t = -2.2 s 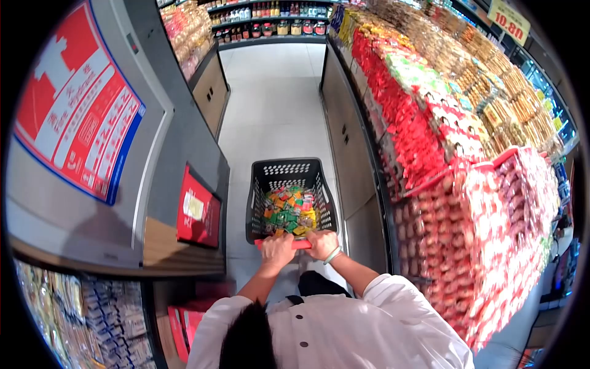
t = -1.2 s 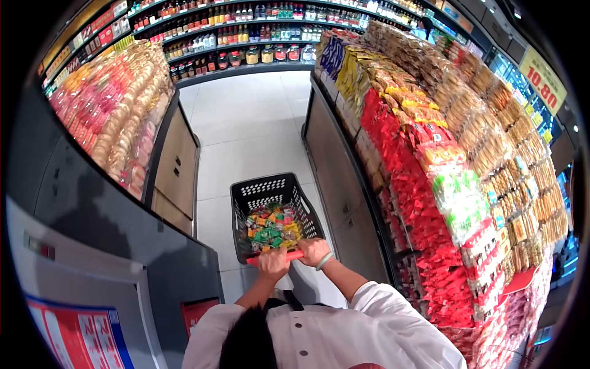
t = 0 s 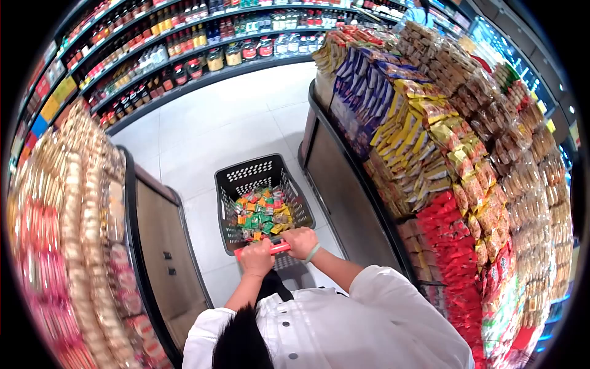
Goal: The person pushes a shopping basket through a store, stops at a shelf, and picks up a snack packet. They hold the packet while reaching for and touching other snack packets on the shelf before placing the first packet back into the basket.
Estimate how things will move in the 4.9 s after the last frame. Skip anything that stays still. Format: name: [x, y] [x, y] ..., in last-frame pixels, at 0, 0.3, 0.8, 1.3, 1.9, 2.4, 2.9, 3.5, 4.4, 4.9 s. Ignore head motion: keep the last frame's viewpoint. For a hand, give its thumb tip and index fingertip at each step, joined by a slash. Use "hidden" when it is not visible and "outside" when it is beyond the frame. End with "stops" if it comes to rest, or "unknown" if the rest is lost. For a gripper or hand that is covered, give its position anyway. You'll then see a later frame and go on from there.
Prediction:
black shopping basket with red handle: [263, 205] [248, 160] [253, 116] [255, 89] [264, 64] [287, 59] [302, 54] [314, 50] [333, 53] [338, 52]
left hand: [270, 247]/[266, 248] [250, 203]/[245, 201] [243, 147]/[240, 142] [249, 109]/[246, 107] [254, 76]/[253, 74] [266, 68]/[268, 67] [281, 59]/[282, 59] [294, 53]/[296, 52] [311, 47]/[311, 46] [317, 42]/[318, 41]
right hand: [284, 242]/[288, 240] [265, 200]/[269, 198] [257, 148]/[261, 145] [260, 110]/[263, 110] [263, 82]/[266, 81] [274, 71]/[277, 71] [288, 63]/[290, 62] [300, 56]/[302, 55] [311, 48]/[313, 49] [314, 39]/[312, 44]

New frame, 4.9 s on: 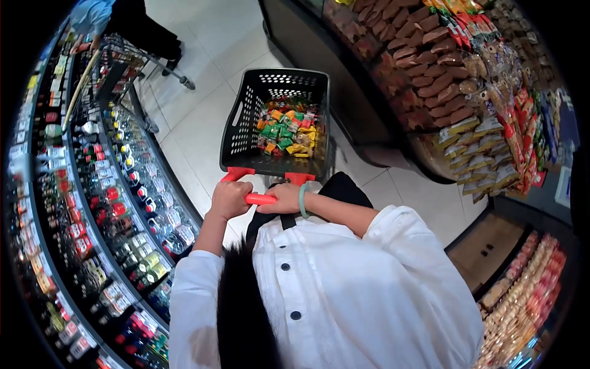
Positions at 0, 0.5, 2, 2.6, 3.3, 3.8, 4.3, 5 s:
black shopping basket with red handle: [279, 125] [282, 147] [290, 170] [284, 149] [281, 154] [315, 154] [338, 155] [343, 156]
left hand: [250, 198]/[246, 195] [244, 215]/[242, 210] [235, 158]/[232, 160] [202, 94]/[200, 97] [200, 88]/[200, 89] [236, 72]/[235, 72] [297, 89]/[296, 91] [281, 71]/[280, 72]
right hand: [261, 212]/[272, 207] [250, 229]/[264, 225] [277, 240]/[267, 241] [279, 249]/[269, 247] [275, 245]/[268, 244] [295, 245]/[287, 243] [306, 245]/[301, 256] [305, 162]/[303, 170]

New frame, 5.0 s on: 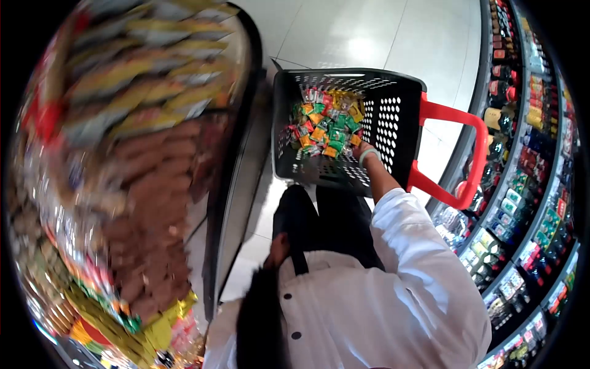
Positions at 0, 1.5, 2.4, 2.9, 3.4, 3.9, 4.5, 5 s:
small red and silver snack packet: hidden [325, 155] [231, 249] [149, 301] [91, 274] [90, 270] [89, 275] [92, 277]
left hand: [283, 237]/[283, 235] [307, 179]/[306, 170] [214, 302]/[217, 289] [148, 365]/[131, 342] [113, 341]/[96, 342] [115, 326]/[92, 328] [113, 338]/[98, 339] [284, 260]/[284, 253]
right hand: [351, 150]/[359, 145] [333, 172]/[331, 144] [219, 283]/[216, 273] [175, 350]/[126, 360] [100, 310]/[76, 309] [92, 308]/[76, 318] [90, 314]/[78, 319] [382, 72]/[373, 72]

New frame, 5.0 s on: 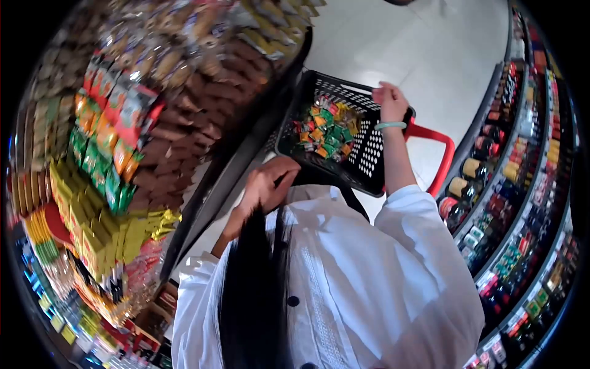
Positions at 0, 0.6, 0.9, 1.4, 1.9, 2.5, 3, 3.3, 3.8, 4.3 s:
small red and silver snack packet: hidden hidden hidden hidden [352, 140] [328, 130] [282, 154] [269, 147] [198, 196] [118, 222]
left hand: [295, 172]/[296, 167] [322, 190]/[323, 190] [320, 186]/[321, 188] [316, 184]/[318, 186] [318, 182]/[320, 184] [320, 143]/[314, 133] [284, 156]/[281, 151] [266, 147]/[266, 139] [203, 178]/[203, 169] [126, 196]/[114, 175]
right hand: [386, 84]/[380, 83] [346, 150]/[350, 151] [339, 151]/[353, 146] [347, 142]/[353, 145] [352, 141]/[354, 142] [333, 127]/[328, 123] [287, 166]/[285, 162] [281, 149]/[281, 150] [230, 189]/[196, 149] [155, 193]/[107, 186]

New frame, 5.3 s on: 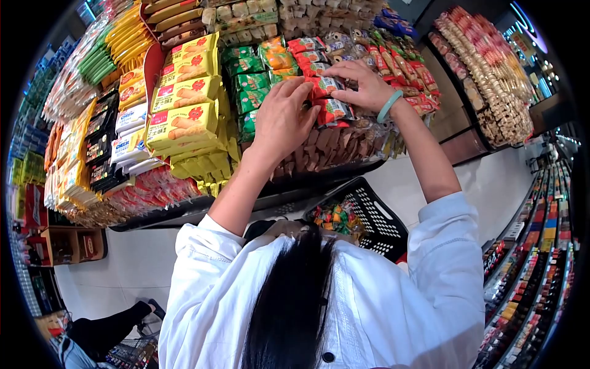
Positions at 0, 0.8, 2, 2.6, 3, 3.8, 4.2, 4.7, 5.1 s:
small red and silver snack packet: hidden hidden hidden hidden [335, 254] [337, 219] [356, 211] [351, 199] [339, 185]
left hand: [316, 106]/[311, 84] [338, 130]/[343, 117] [314, 265]/[314, 266] [308, 263]/[307, 264] [307, 263]/[306, 266] [334, 223]/[335, 226] [359, 220]/[357, 210] [353, 201]/[354, 196] [335, 187]/[339, 180]
right hand: [338, 94]/[327, 74] [396, 110]/[394, 96] [339, 257]/[339, 259] [330, 251]/[330, 253] [333, 250]/[332, 254] [343, 232]/[337, 226] [364, 216]/[362, 209] [363, 195]/[359, 195] [349, 191]/[349, 180]

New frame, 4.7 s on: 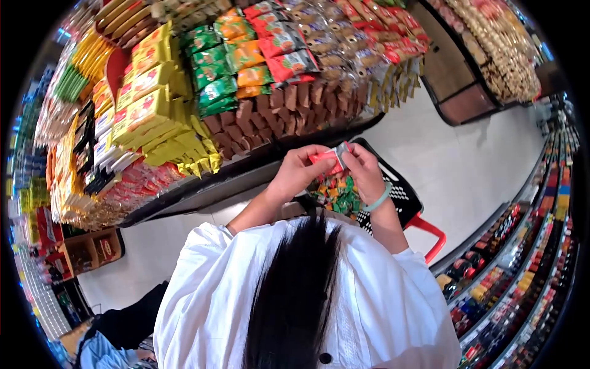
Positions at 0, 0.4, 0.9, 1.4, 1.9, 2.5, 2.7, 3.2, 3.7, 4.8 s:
small red and silver snack packet: [330, 160] [312, 142] [304, 127] [302, 128] [290, 92] [277, 24] [275, 24] [267, 23] [271, 24] [257, 25]
left hand: [332, 161]/[334, 156] [300, 147]/[307, 139] [287, 136]/[289, 131] [291, 135]/[292, 131] [268, 106]/[260, 86] [263, 126]/[270, 119] [264, 123]/[268, 115] [265, 45]/[254, 24] [271, 42]/[257, 27] [338, 204]/[340, 201]
right hand: [342, 154]/[339, 154] [320, 150]/[319, 138] [324, 122]/[316, 114] [311, 134]/[317, 104] [292, 109]/[272, 80] [270, 30]/[266, 14] [272, 29]/[267, 17] [296, 26]/[269, 23] [293, 24]/[273, 23] [388, 188]/[385, 188]

